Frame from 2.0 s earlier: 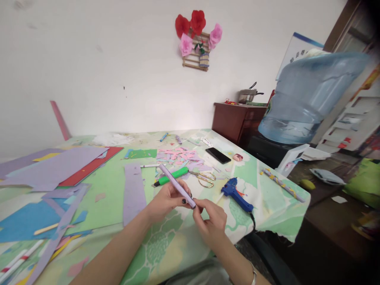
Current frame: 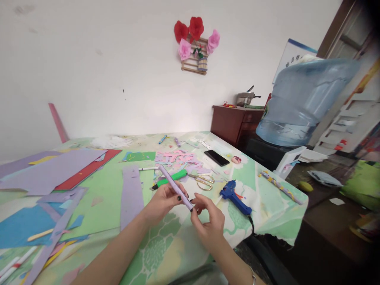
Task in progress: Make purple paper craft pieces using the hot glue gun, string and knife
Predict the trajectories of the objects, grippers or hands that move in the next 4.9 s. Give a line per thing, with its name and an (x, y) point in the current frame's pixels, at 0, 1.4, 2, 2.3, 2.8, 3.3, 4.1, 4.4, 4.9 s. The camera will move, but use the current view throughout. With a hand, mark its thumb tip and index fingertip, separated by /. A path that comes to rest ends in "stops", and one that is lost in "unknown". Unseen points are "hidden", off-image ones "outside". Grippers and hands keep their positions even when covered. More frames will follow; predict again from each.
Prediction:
purple paper tube with dark dots: (176, 188) (178, 190) (177, 190) (177, 189) (178, 189) (179, 190) (177, 187) (173, 182) (170, 179)
left hand: (186, 196)/(185, 193) (187, 199)/(186, 194) (187, 200)/(185, 194) (187, 200)/(185, 194) (187, 201)/(186, 194) (187, 200)/(188, 189) (187, 195)/(185, 190) (182, 188)/(179, 187) (181, 187)/(179, 180)
right hand: (196, 209)/(196, 196) (195, 213)/(197, 196) (195, 213)/(194, 195) (195, 214)/(196, 195) (195, 215)/(199, 192) (194, 215)/(199, 191) (199, 206)/(198, 200) (193, 208)/(188, 212) (194, 210)/(186, 214)

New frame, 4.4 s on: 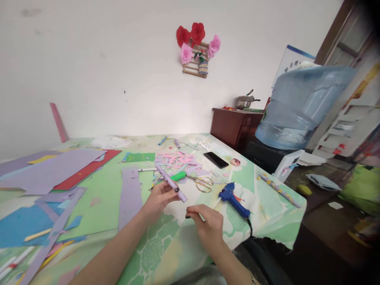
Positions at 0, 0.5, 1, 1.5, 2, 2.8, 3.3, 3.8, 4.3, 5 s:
purple paper tube with dark dots: (172, 183) (169, 181) (170, 193) (165, 196) (165, 199) (165, 197) (170, 191) (176, 195) stops
blue hot glue gun: (233, 200) (233, 200) (233, 200) (233, 200) (233, 200) (233, 200) (231, 196) (209, 202) (198, 208) (198, 208)
left hand: (181, 190)/(178, 188) (180, 189)/(178, 182) (175, 184)/(175, 180) (172, 180)/(174, 177) (174, 180)/(176, 180) (173, 179)/(175, 180) (172, 180)/(174, 177) (174, 183)/(171, 182) stops
right hand: (192, 210)/(186, 213) (192, 212)/(185, 216) (193, 208)/(185, 211) (189, 212)/(185, 218) (188, 213)/(180, 215) (214, 206)/(209, 212) (230, 201)/(234, 198) (204, 212)/(201, 211) (194, 218)/(196, 234) (194, 217)/(195, 228)

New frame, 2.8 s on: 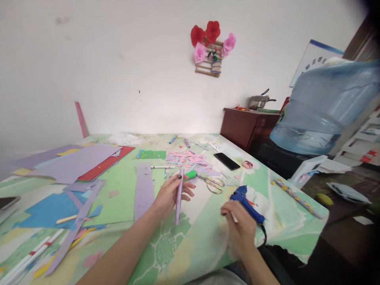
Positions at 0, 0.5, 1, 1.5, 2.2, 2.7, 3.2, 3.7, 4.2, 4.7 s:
purple paper tube with dark dots: (179, 196) (183, 189) (189, 194) stops
blue hot glue gun: (245, 203) (243, 199) (223, 204) (210, 208) (210, 208) (209, 208) (208, 209) stops
right hand: (227, 209)/(222, 214) (242, 204)/(246, 201) (217, 213)/(214, 212) (206, 219)/(208, 235) (206, 217)/(207, 228) (205, 218)/(208, 230) (205, 219)/(208, 231) (205, 221)/(210, 233) (205, 221)/(210, 232) (205, 222)/(213, 234)

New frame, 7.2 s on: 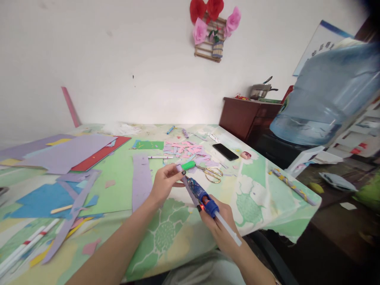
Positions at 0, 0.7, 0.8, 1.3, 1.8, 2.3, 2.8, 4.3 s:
blue hot glue gun: (202, 198) (210, 204) (212, 204) (217, 202) (253, 185) (255, 193) stops
left hand: (186, 172)/(183, 174) (188, 172)/(185, 173) (188, 172)/(185, 173) (187, 170)/(184, 172) (183, 167)/(182, 168) (186, 169)/(185, 170) (186, 171)/(186, 172) (190, 176)/(191, 179)
right hand: (201, 207)/(206, 214) (208, 213)/(216, 223) (209, 215)/(217, 223) (214, 210)/(221, 220) (252, 189)/(259, 187) (188, 203)/(189, 190) (190, 200)/(190, 205) (194, 205)/(191, 187)

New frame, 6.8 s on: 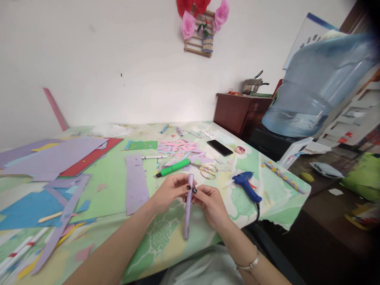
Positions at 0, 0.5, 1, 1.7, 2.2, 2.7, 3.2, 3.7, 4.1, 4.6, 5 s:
purple paper tube with dark dots: (188, 206) (188, 206) (188, 206) (187, 206) (187, 206) (187, 206) (187, 206) (187, 206) (189, 198) (182, 191) (168, 179)
left hand: (194, 186)/(196, 186) (194, 186)/(196, 187) (195, 186)/(195, 187) (193, 186)/(195, 184) (193, 185)/(194, 185) (194, 186)/(196, 185) (194, 186)/(196, 185) (195, 186)/(196, 185) (190, 179)/(192, 180) (182, 172)/(182, 172) (167, 161)/(163, 164)
right hand: (193, 190)/(192, 195) (192, 191)/(191, 195) (191, 194)/(192, 195) (191, 197)/(191, 195) (190, 200)/(192, 195) (191, 194)/(192, 196) (192, 191)/(194, 198) (192, 188)/(194, 197) (194, 188)/(190, 192) (191, 197)/(193, 198) (192, 192)/(192, 196)

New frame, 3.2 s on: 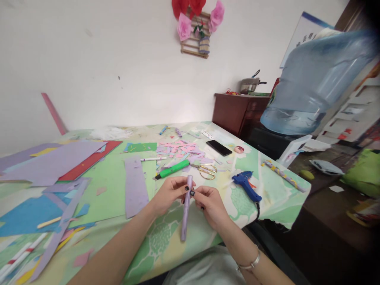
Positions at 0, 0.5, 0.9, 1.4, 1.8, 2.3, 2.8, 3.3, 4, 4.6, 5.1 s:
purple paper tube with dark dots: (186, 207) (186, 208) (189, 200) (181, 192) (167, 181) (164, 180) (162, 176) (165, 171) (168, 169) (179, 160) (180, 160)
left hand: (193, 187)/(195, 186) (193, 187)/(195, 186) (189, 180)/(190, 181) (180, 173)/(181, 174) (166, 163)/(162, 165) (163, 162)/(158, 169) (162, 160)/(155, 167) (162, 162)/(163, 150) (159, 160)/(156, 147) (161, 170)/(167, 170) (165, 168)/(167, 168)
right hand: (191, 192)/(193, 199) (191, 189)/(193, 198) (193, 189)/(189, 193) (190, 198)/(193, 199) (191, 193)/(191, 198) (177, 172)/(172, 172) (164, 187)/(162, 181) (167, 184)/(166, 184) (168, 183)/(168, 183) (177, 166)/(174, 165) (177, 166)/(175, 166)

